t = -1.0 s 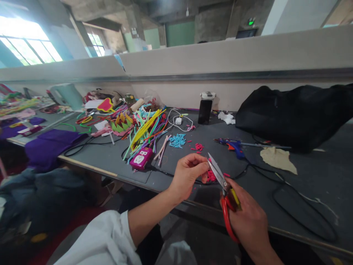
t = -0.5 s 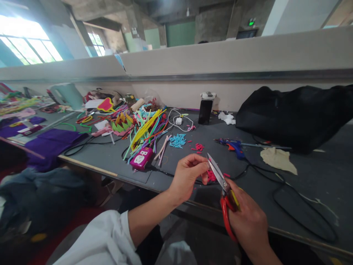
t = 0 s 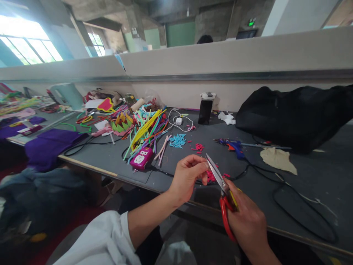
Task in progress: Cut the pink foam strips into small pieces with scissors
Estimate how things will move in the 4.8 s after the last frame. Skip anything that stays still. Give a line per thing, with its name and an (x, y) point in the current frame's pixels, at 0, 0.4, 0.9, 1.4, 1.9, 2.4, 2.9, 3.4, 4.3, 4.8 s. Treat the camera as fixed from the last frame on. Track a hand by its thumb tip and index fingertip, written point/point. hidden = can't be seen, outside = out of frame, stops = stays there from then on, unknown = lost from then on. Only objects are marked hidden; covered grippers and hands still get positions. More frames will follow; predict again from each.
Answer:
red-handled scissors: (226, 194) (227, 195) (237, 197) (232, 197) (240, 195) (243, 196) (245, 198) (243, 198) (223, 196) (223, 196)
short pink strip piece: (208, 162) (207, 162) hidden hidden hidden (224, 185) (225, 191) (218, 181) (206, 161) (206, 162)
left hand: (209, 164)/(207, 165) (209, 165)/(207, 163) (222, 199)/(222, 197) (221, 199)/(222, 198) (221, 198)/(220, 195) (221, 186)/(220, 188) (223, 192)/(222, 193) (223, 201)/(225, 202) (207, 166)/(206, 169) (208, 166)/(206, 169)
right hand: (227, 195)/(225, 180) (225, 194)/(226, 182) (227, 194)/(231, 181) (226, 193)/(229, 180) (230, 192)/(233, 179) (230, 192)/(234, 179) (229, 193)/(232, 183) (231, 194)/(231, 183) (218, 197)/(220, 183) (220, 198)/(220, 184)

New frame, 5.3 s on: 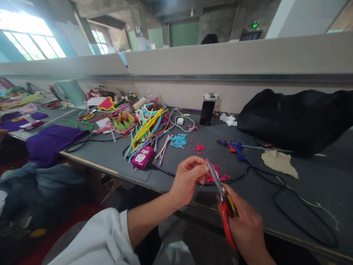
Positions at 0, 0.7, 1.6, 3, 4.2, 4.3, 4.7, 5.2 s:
red-handled scissors: (223, 198) (224, 199) (235, 200) (228, 202) (223, 201) stops
left hand: (210, 166)/(207, 169) (210, 166)/(208, 168) (216, 177)/(213, 178) (210, 167)/(207, 168) stops
right hand: (222, 200)/(221, 186) (222, 201)/(221, 187) (227, 195)/(230, 185) (221, 197)/(226, 184) (221, 200)/(220, 188) stops

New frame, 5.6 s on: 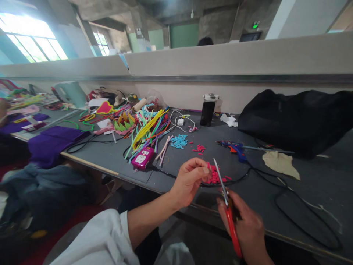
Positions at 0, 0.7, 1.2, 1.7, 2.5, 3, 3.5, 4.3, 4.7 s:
red-handled scissors: (227, 203) (245, 203) (246, 199) (231, 202) (222, 200) stops
left hand: (210, 171)/(208, 171) (227, 205)/(225, 205) (224, 203)/(225, 204) (213, 170)/(212, 172) (209, 168)/(206, 170) (209, 168)/(206, 172) (211, 169)/(207, 173) (207, 170)/(204, 170) (208, 172)/(205, 172)
right hand: (222, 201)/(223, 191) (233, 195)/(232, 186) (232, 194)/(234, 185) (224, 197)/(229, 185) (220, 201)/(221, 188) (221, 202)/(221, 189) (223, 202)/(221, 190) (219, 202)/(220, 190) (219, 202)/(220, 191)

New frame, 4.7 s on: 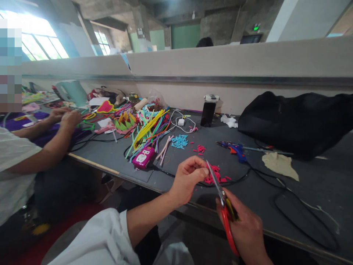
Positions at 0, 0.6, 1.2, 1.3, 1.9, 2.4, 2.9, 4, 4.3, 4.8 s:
red-handled scissors: (223, 202) (238, 199) (238, 199) (236, 198) (235, 196) (238, 197) (233, 193) (228, 193) stops
short pink strip piece: (208, 169) (198, 152) hidden hidden hidden hidden hidden hidden hidden hidden
left hand: (209, 172)/(206, 172) (197, 155)/(198, 155) (202, 156)/(204, 156) (205, 161)/(206, 161) (204, 165)/(204, 165) (207, 164)/(208, 161) (211, 163)/(211, 160) (211, 162)/(209, 161) (211, 162)/(209, 162) (209, 160)/(209, 162)
right hand: (220, 201)/(221, 191) (228, 194)/(230, 185) (228, 194)/(231, 185) (227, 194)/(230, 186) (226, 194)/(229, 186) (230, 193)/(232, 184) (230, 193)/(232, 177) (229, 194)/(227, 181) (230, 195)/(227, 182) (227, 195)/(228, 182)

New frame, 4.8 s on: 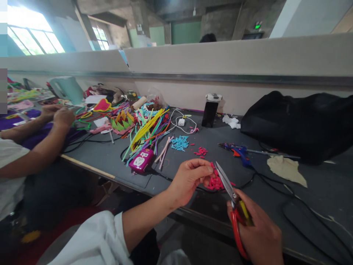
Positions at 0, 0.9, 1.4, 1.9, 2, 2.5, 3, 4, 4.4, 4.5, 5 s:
red-handled scissors: (234, 204) (250, 209) (251, 211) (247, 209) (244, 200) (227, 198) (226, 202) (224, 202) (224, 201) (224, 201) (235, 208)
short pink strip piece: (212, 166) hidden hidden (218, 171) (215, 163) (206, 158) (209, 163) (207, 164) (206, 165) (206, 165) (214, 176)
left hand: (215, 169)/(214, 170) (227, 210)/(227, 210) (227, 210)/(229, 210) (220, 176)/(217, 175) (216, 167)/(213, 167) (207, 162)/(204, 162) (211, 167)/(207, 166) (209, 168)/(205, 168) (209, 169)/(204, 168) (208, 169)/(204, 168) (215, 180)/(213, 181)
right hand: (233, 205)/(233, 190) (238, 205)/(237, 196) (236, 205)/(237, 192) (235, 202)/(244, 188) (233, 197)/(241, 184) (223, 201)/(225, 186) (222, 202)/(224, 188) (221, 204)/(223, 189) (220, 206)/(222, 189) (221, 206)/(222, 189) (225, 204)/(232, 193)

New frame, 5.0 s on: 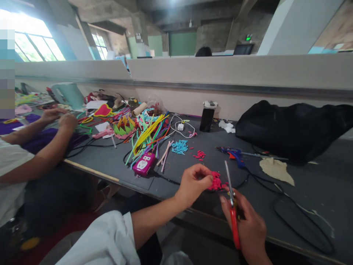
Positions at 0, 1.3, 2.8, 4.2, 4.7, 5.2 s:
red-handled scissors: (232, 204) (245, 206) (227, 205) (231, 212) (245, 207) (248, 208)
short pink strip piece: (213, 175) hidden (209, 170) (208, 170) (197, 154) hidden
left hand: (214, 178)/(213, 179) (224, 206)/(225, 206) (212, 173)/(209, 173) (208, 171)/(207, 172) (197, 155)/(198, 156) (203, 172)/(208, 174)
right hand: (224, 200)/(229, 191) (234, 201)/(234, 193) (223, 205)/(223, 191) (222, 208)/(222, 198) (234, 203)/(232, 193) (236, 203)/(233, 194)

